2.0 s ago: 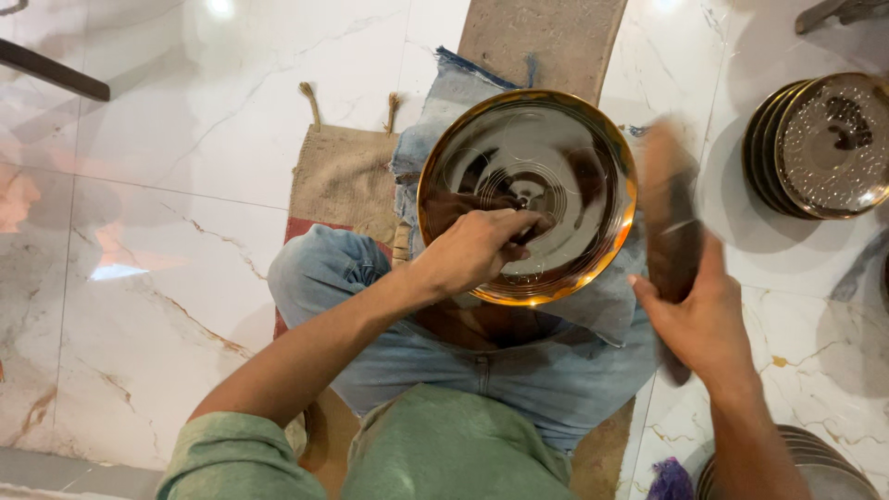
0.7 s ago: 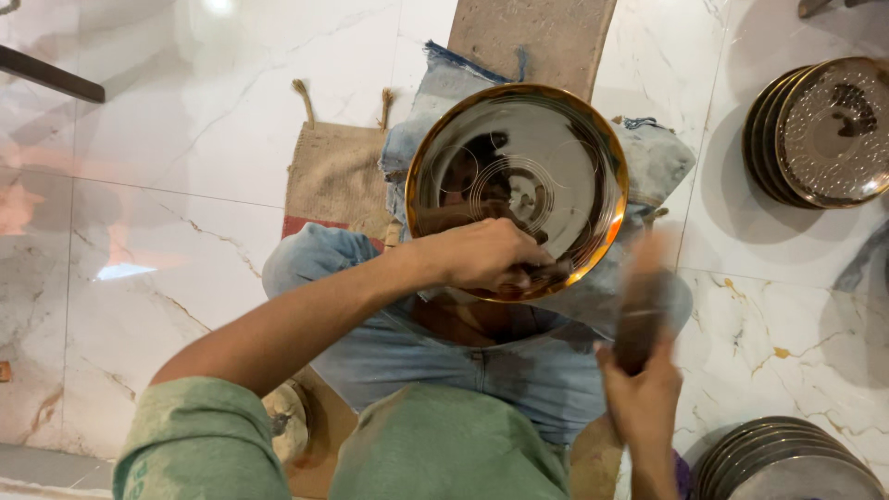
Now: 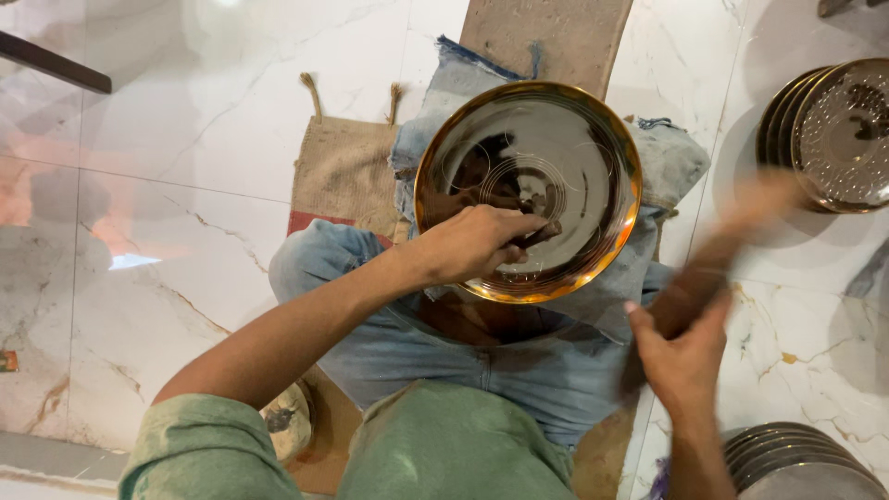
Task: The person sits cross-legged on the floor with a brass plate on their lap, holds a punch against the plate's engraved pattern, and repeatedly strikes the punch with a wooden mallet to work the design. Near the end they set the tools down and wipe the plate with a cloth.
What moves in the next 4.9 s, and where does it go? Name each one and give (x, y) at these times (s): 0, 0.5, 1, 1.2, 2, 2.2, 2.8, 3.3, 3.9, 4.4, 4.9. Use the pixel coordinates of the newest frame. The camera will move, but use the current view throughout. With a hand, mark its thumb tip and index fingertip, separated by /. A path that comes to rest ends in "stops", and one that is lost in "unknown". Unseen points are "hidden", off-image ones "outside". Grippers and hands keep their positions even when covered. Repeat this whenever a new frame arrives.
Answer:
wooden mallet stick: (699, 285) (612, 192) (639, 230) (662, 275) (673, 258) (735, 276) (668, 231) (644, 190) (682, 275) (632, 367) (732, 262)
small metal punch: (538, 235) (481, 221) (495, 224) (522, 232) (524, 223) (536, 230) (489, 232) (490, 227) (536, 239) (566, 291) (530, 228)
left hand: (519, 261)/(548, 227) (490, 243)/(481, 221) (491, 253)/(496, 218) (517, 254)/(526, 220) (521, 255)/(532, 215) (528, 256)/(544, 214) (502, 245)/(484, 228) (510, 242)/(493, 212) (534, 258)/(547, 228) (538, 300)/(560, 288) (528, 256)/(536, 212)
right hand: (630, 304)/(712, 267) (633, 236)/(594, 163) (630, 252)/(642, 166) (638, 284)/(657, 212) (648, 287)/(698, 231) (649, 294)/(724, 240) (640, 238)/(593, 148) (618, 207)/(597, 119) (658, 281)/(678, 204) (612, 371)/(676, 352) (657, 277)/(728, 237)

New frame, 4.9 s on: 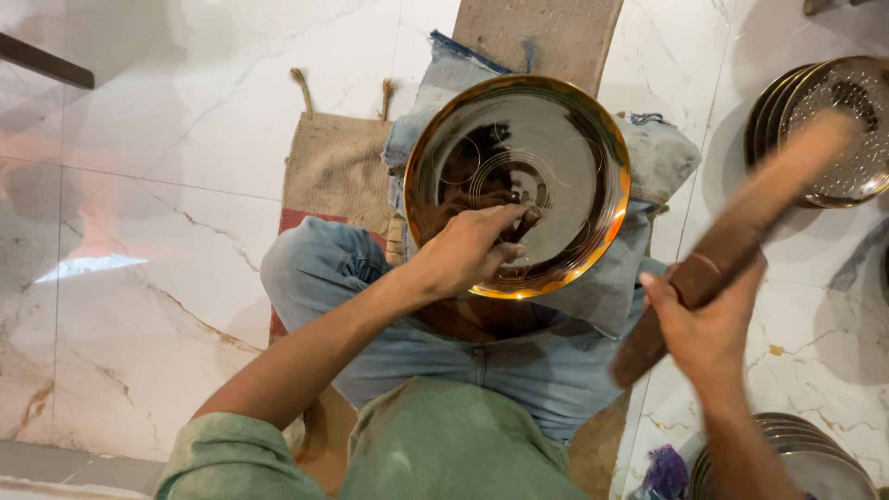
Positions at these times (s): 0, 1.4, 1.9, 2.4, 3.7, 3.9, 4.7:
wooden mallet stick: (722, 257) (652, 333) (598, 259) (746, 242) (645, 207) (579, 140) (663, 254)
small metal punch: (524, 225) hidden hidden hidden (450, 233) (449, 233) (465, 195)
left hand: (522, 253)/(529, 209) (525, 466)/(572, 438) unknown
right hand: (649, 272)/(719, 232) (607, 339)/(655, 312) (555, 276)/(605, 244) (657, 261)/(734, 238) (627, 205)/(557, 143) (582, 201)/(575, 87) (610, 290)/(682, 238)

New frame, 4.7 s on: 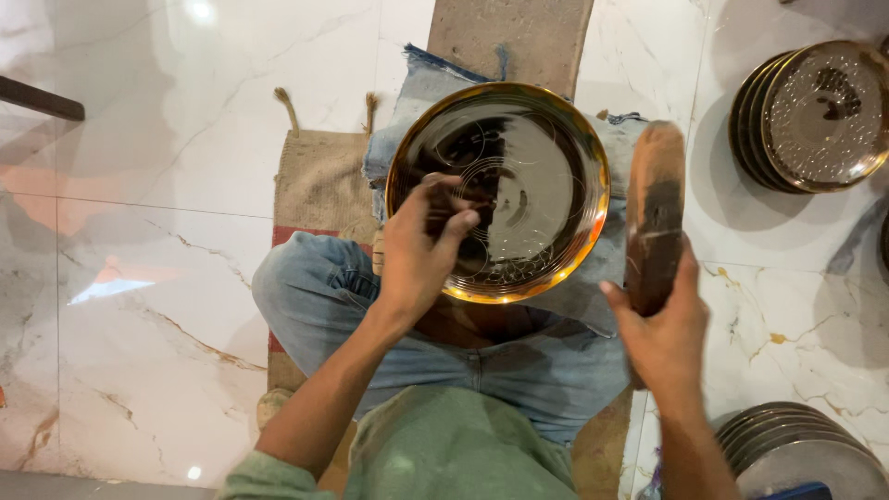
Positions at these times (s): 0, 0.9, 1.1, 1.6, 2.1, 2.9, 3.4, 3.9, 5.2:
wooden mallet stick: (653, 250) (635, 141) (606, 192) (662, 283) (593, 374) (645, 360) (625, 278) (628, 226) (630, 360)
small metal punch: (451, 203) (475, 231) (481, 228) (539, 246) (542, 303) (551, 277) (473, 230) (474, 227) (550, 273)
left hand: (474, 220)/(462, 190) (494, 246)/(477, 217) (498, 245)/(485, 218) (524, 276)/(546, 245) (522, 306)/(557, 305) (525, 292)/(555, 278) (496, 245)/(480, 214) (493, 241)/(476, 218) (525, 286)/(560, 274)
right hand: (602, 288)/(670, 233) (577, 206)/(647, 88) (626, 233)/(594, 138) (627, 312)/(678, 251) (577, 381)/(632, 364) (589, 370)/(649, 335) (608, 314)/(646, 243) (608, 248)/(563, 149) (582, 365)/(648, 345)

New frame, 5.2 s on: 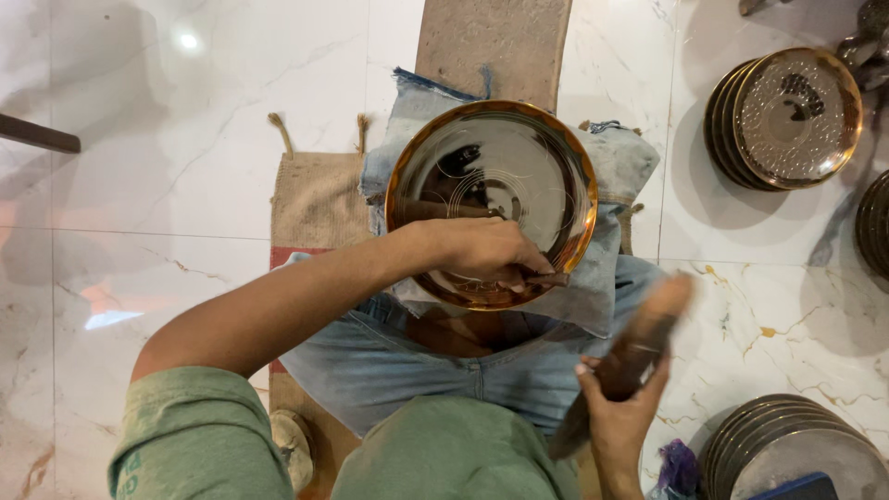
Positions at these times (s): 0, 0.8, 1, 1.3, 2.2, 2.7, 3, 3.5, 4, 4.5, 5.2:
wooden mallet stick: (628, 361) (615, 262) (627, 222) (634, 222) (604, 351) (646, 332) (637, 263) (585, 157) (661, 247) (606, 325) (633, 279)
small metal punch: (545, 279) (464, 234) (461, 233) (463, 234) (544, 258) (545, 263) (509, 228) (448, 231) (496, 230) (543, 265) (534, 234)
left hand: (520, 293)/(554, 280) (488, 244)/(470, 217) (483, 242)/(464, 217) (483, 242)/(467, 218) (520, 277)/(557, 257) (519, 276)/(558, 257) (503, 235)/(519, 207) (475, 232)/(457, 223) (505, 237)/(506, 210) (532, 270)/(567, 255) (517, 253)/(542, 228)
right hand: (581, 369)/(645, 345) (611, 297)/(621, 215) (606, 247)/(600, 161) (585, 246)/(550, 149) (575, 365)/(632, 329) (589, 335)/(651, 297) (618, 290)/(660, 222) (565, 202)/(574, 94) (629, 250)/(617, 165) (591, 343)/(652, 309) (620, 293)/(663, 238)

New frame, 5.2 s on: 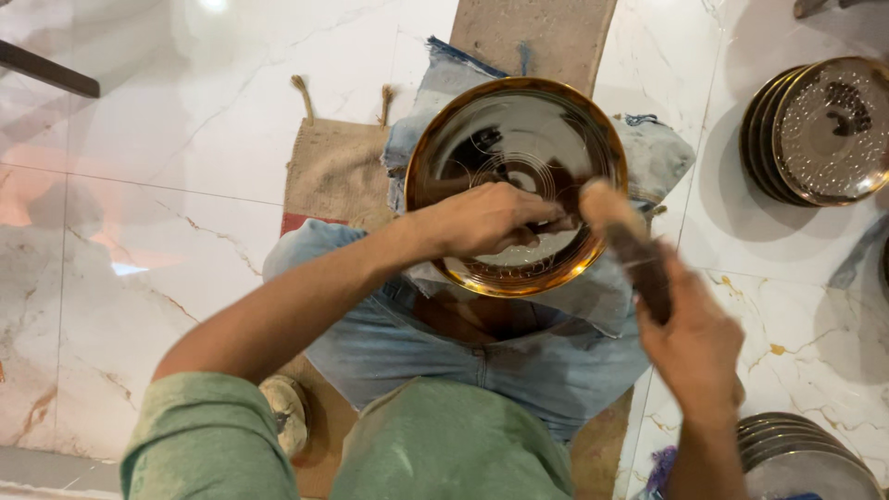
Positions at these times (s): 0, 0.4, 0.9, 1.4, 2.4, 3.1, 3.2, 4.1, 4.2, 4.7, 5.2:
wooden mallet stick: (649, 281) (643, 213) (671, 197) (665, 276) (662, 251) (678, 125) (671, 217) (626, 237) (610, 231) (672, 291) (706, 265)
small metal punch: (553, 225) (478, 197) (474, 211) (549, 217) (537, 207) (490, 191) (490, 199) (435, 179) (440, 190) (491, 204) (539, 222)
left hand: (533, 242)/(561, 219) (504, 211)/(492, 195) (500, 211)/(481, 202) (528, 231)/(566, 211) (524, 227)/(551, 195) (506, 208)/(491, 183) (509, 210)/(499, 182) (466, 182)/(452, 158) (469, 189)/(454, 171) (507, 232)/(507, 194) (524, 243)/(554, 211)
right hand: (633, 294)/(685, 242) (651, 259)/(635, 165) (622, 201)/(571, 125) (656, 287)/(699, 231) (651, 262)/(682, 193) (628, 184)/(683, 77) (638, 217)/(622, 124) (588, 264)/(655, 207) (578, 257)/(645, 206) (620, 302)/(665, 287) (646, 298)/(709, 243)

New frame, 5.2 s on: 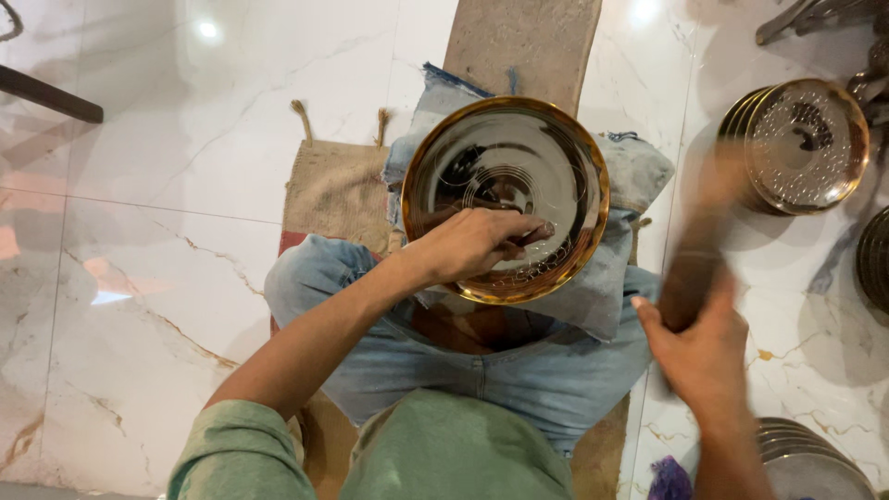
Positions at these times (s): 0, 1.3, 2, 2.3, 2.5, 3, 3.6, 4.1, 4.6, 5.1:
wooden mallet stick: (692, 271) (588, 437) (588, 437) (588, 437) (588, 437) (588, 437) (588, 437) (588, 437) (588, 437) hidden
small metal punch: (532, 235) (419, 182) (482, 197) hidden hidden hidden hidden (462, 244) (484, 240) hidden
purple and blue rag: (673, 481) (673, 481) (693, 391) (490, 283) (430, 317) (466, 286) (534, 320) (620, 388) (512, 320) (554, 329)
left hand: (518, 256)/(546, 224) (430, 187)/(432, 152) (409, 182)/(491, 167) (482, 210)/(544, 196) (489, 217)/(539, 191) (450, 235)/(476, 174) (432, 237)/(484, 200) (499, 236)/(507, 232) (512, 232)/(530, 210) (556, 294)/(565, 227)
right hand: (637, 306)/(693, 250) (642, 400)/(674, 391) (713, 374)/(710, 368) (491, 310)/(483, 288) (438, 342)/(431, 323) (490, 273)/(500, 268) (551, 286)/(559, 274) (626, 309)/(654, 281) (515, 304)/(514, 288) (554, 282)/(563, 261)

